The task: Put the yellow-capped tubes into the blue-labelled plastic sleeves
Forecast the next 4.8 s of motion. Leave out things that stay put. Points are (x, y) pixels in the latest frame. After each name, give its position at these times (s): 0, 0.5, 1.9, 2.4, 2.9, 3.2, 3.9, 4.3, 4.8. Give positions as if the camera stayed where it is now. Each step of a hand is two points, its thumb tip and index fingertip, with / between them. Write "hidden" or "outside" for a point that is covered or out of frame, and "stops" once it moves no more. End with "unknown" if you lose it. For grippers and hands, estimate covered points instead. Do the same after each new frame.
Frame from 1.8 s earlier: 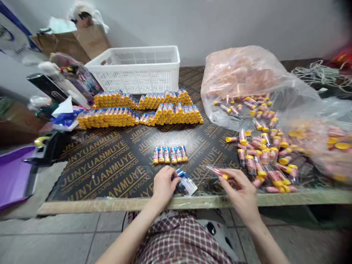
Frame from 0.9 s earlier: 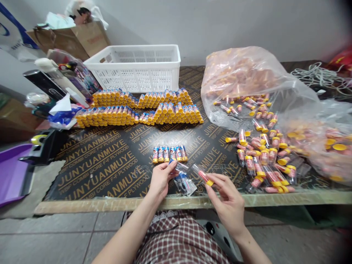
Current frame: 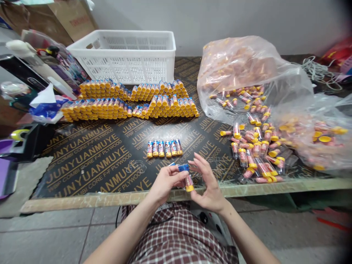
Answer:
yellow-capped tube: (187, 180) (189, 182) (144, 149) stops
blue-labelled plastic sleeve: (186, 176) (188, 179) (144, 148) stops
yellow-capped tube: (226, 133) (226, 133) (218, 134) (198, 163) (198, 164) (195, 166) (185, 173) (190, 182) (189, 181)
blue-labelled plastic sleeve: hidden hidden hidden (179, 172) (174, 159) (175, 160) (180, 165) (188, 179) (188, 178)
left hand: (191, 173)/(190, 173) (194, 177)/(192, 176) (167, 158)/(166, 160) (174, 169)/(174, 170) (177, 162)/(171, 157) (172, 155)/(170, 157) (182, 165)/(178, 158) (193, 176)/(191, 176) (193, 177)/(191, 177)
right hand: (194, 188)/(194, 161) (195, 194)/(191, 164) (214, 138)/(211, 128) (203, 168)/(201, 164) (205, 173)/(204, 167) (203, 178)/(202, 171) (195, 181)/(190, 169) (195, 192)/(191, 164) (195, 193)/(194, 163)

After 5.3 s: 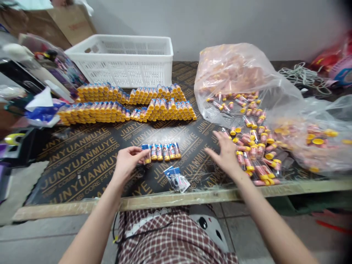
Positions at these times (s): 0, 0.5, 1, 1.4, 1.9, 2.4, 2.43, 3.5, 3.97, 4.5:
yellow-capped tube: (146, 154) (137, 153) (135, 155) stops
blue-labelled plastic sleeve: (146, 152) (137, 151) (135, 153) stops
yellow-capped tube: (226, 134) (224, 134) (199, 163) (198, 171) (192, 171) (185, 174) (184, 174) (185, 186) (157, 165) hidden
blue-labelled plastic sleeve: hidden hidden (178, 178) (177, 177) (170, 163) (172, 164) (172, 165) (184, 182) (157, 162) hidden
yellow-capped tube: hidden hidden hidden hidden (201, 139) (201, 139) (201, 139) (201, 139) (201, 139) (186, 134)
left hand: (151, 151)/(145, 153) (149, 150)/(148, 153) (172, 172)/(171, 174) (173, 172)/(170, 174) (171, 162)/(169, 162) (169, 159)/(168, 163) (169, 159)/(168, 162) (191, 181)/(190, 179) (163, 159)/(161, 164) (136, 147)/(134, 153)
right hand: (208, 149)/(214, 133) (226, 136)/(225, 131) (204, 165)/(202, 163) (201, 172)/(199, 170) (200, 181)/(197, 173) (194, 184)/(190, 176) (194, 185)/(189, 177) (193, 196)/(187, 168) (186, 167)/(185, 143) (190, 135)/(186, 133)

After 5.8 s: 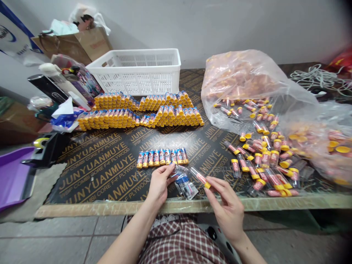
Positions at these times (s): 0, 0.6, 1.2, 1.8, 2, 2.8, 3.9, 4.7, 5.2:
yellow-capped tube: (200, 177) (192, 180) (188, 183) (195, 193) (195, 192) (136, 158) stops
blue-labelled plastic sleeve: (180, 169) (177, 169) (178, 172) (193, 189) (193, 188) (136, 156) stops
yellow-capped tube: (236, 168) (236, 168) (236, 168) (236, 168) (236, 168) (235, 166) (209, 174) (203, 177) (196, 178)
blue-labelled plastic sleeve: hidden hidden hidden hidden hidden hidden (185, 183) (180, 171) (180, 168)
left hand: (176, 164)/(175, 168) (177, 166)/(174, 167) (181, 169)/(176, 166) (198, 187)/(196, 189) (199, 188)/(197, 189) (144, 154)/(137, 156) (180, 178)/(180, 181) (180, 167)/(176, 167) (174, 163)/(173, 166)
right hand: (209, 191)/(206, 181) (202, 195)/(195, 186) (201, 196)/(193, 189) (201, 204)/(195, 175) (201, 205)/(195, 175) (228, 163)/(232, 156) (208, 177)/(207, 173) (210, 188)/(208, 179) (204, 192)/(200, 181)

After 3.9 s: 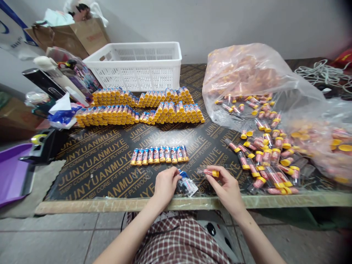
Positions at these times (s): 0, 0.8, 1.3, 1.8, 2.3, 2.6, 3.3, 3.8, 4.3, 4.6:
yellow-capped tube: (210, 172) (204, 175) (196, 177) (191, 184) (195, 189) (192, 187) (129, 156) (127, 156) hidden hidden
blue-labelled plastic sleeve: (185, 181) (180, 169) (180, 166) (189, 179) (194, 185) (191, 184) (129, 154) (127, 155) hidden hidden
yellow-capped tube: (233, 146) (233, 146) (233, 146) (233, 146) (233, 146) (233, 146) (233, 146) (225, 153) (217, 161) (212, 173)
left hand: (180, 176)/(179, 178) (180, 165)/(176, 165) (174, 161)/(173, 164) (193, 178)/(190, 173) (200, 187)/(196, 183) (198, 185)/(194, 181) (135, 154)/(128, 154) (153, 159)/(152, 160) (179, 176)/(179, 179) (180, 174)/(175, 175)
right hand: (209, 175)/(208, 171) (210, 186)/(209, 177) (204, 190)/(201, 180) (198, 193)/(197, 170) (199, 200)/(196, 172) (196, 198)/(194, 169) (185, 152)/(181, 147) (225, 144)/(225, 137) (215, 163)/(214, 156) (213, 176)/(211, 171)

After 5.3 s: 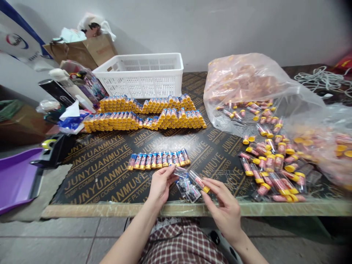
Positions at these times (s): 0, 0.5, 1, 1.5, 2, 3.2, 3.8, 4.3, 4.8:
yellow-capped tube: (199, 181) (191, 185) (196, 194) (196, 194) (147, 161) (127, 163) stops
blue-labelled plastic sleeve: (181, 172) (184, 176) (195, 190) (195, 190) (146, 159) (127, 162) stops
yellow-capped tube: (246, 166) (246, 166) (246, 166) (246, 166) hidden (210, 177) (205, 178) (201, 178) (192, 185)
blue-labelled plastic sleeve: hidden hidden hidden hidden hidden (186, 184) (181, 175) (182, 172) (184, 176)
left hand: (176, 166)/(175, 169) (186, 172)/(181, 168) (199, 187)/(197, 190) (198, 187)/(196, 191) (151, 158)/(146, 158) (183, 178)/(183, 179) (182, 176)/(174, 170) (178, 165)/(177, 169) (185, 169)/(181, 168)
right hand: (206, 192)/(201, 181) (202, 194)/(193, 183) (202, 205)/(194, 175) (204, 207)/(197, 173) (222, 171)/(232, 151) (212, 180)/(211, 169) (212, 186)/(208, 178) (209, 190)/(204, 178) (203, 193)/(194, 183)

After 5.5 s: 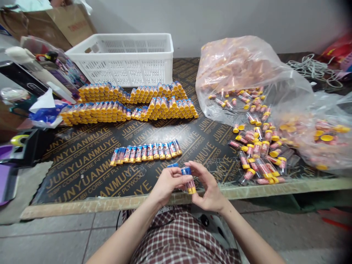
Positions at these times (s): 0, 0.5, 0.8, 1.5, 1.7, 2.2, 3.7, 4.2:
yellow-capped tube: (189, 182) (188, 180) (176, 147) stops
blue-labelled plastic sleeve: (188, 178) (187, 177) (175, 146) stops
yellow-capped tube: (248, 176) (248, 176) (248, 176) (247, 174) (235, 166) (212, 165) (194, 166) (187, 166)
blue-labelled plastic sleeve: hidden hidden hidden (178, 173) (178, 174) (172, 172) (161, 165) (167, 160)
left hand: (194, 178)/(191, 175) (193, 177)/(191, 174) (181, 145)/(174, 141) (175, 167)/(169, 167) (173, 168)/(170, 167) (174, 171)/(166, 167) (162, 167)/(155, 163) (163, 156)/(163, 160)
right hand: (195, 192)/(190, 164) (193, 193)/(192, 162) (213, 165)/(217, 149) (240, 168)/(248, 161) (231, 167)/(236, 153) (212, 166)/(209, 161) (202, 174)/(200, 168) (197, 178)/(193, 170)

